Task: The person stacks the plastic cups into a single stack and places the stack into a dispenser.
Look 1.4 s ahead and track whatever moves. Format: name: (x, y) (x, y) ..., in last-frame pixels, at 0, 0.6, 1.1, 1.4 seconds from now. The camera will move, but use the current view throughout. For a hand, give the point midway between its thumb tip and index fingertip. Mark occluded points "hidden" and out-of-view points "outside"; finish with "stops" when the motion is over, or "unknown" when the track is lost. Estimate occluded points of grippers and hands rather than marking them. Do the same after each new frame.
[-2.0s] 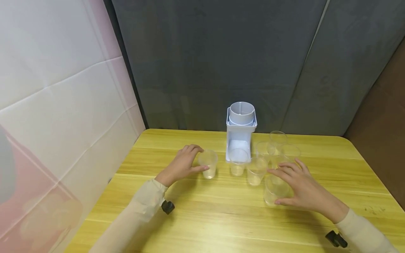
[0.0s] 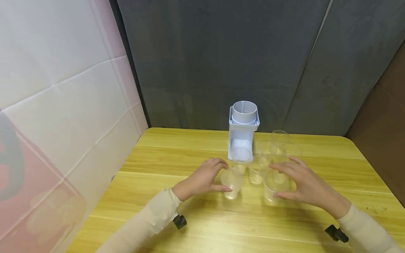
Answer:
clear plastic cup: (232, 183) (240, 186) (246, 188) (247, 189)
clear plastic cup: (275, 185) (270, 170) (263, 163) (258, 163)
left hand: (221, 177) (229, 181) (235, 183) (237, 183)
right hand: (261, 179) (258, 166) (252, 159) (248, 159)

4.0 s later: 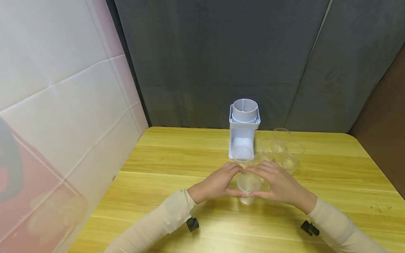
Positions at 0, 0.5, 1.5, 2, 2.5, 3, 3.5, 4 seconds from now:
clear plastic cup: (248, 189) (248, 189) (248, 189) (248, 188) (245, 187) (241, 185) (240, 185) (240, 182)
clear plastic cup: (249, 185) (249, 185) (249, 186) (248, 186) (245, 184) (241, 183) (241, 182) (240, 180)
left hand: (237, 183) (237, 183) (236, 183) (236, 182) (233, 181) (230, 180) (229, 179) (229, 176)

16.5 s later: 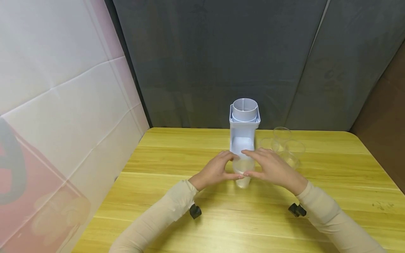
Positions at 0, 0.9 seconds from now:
right hand: (234, 162) (261, 141)

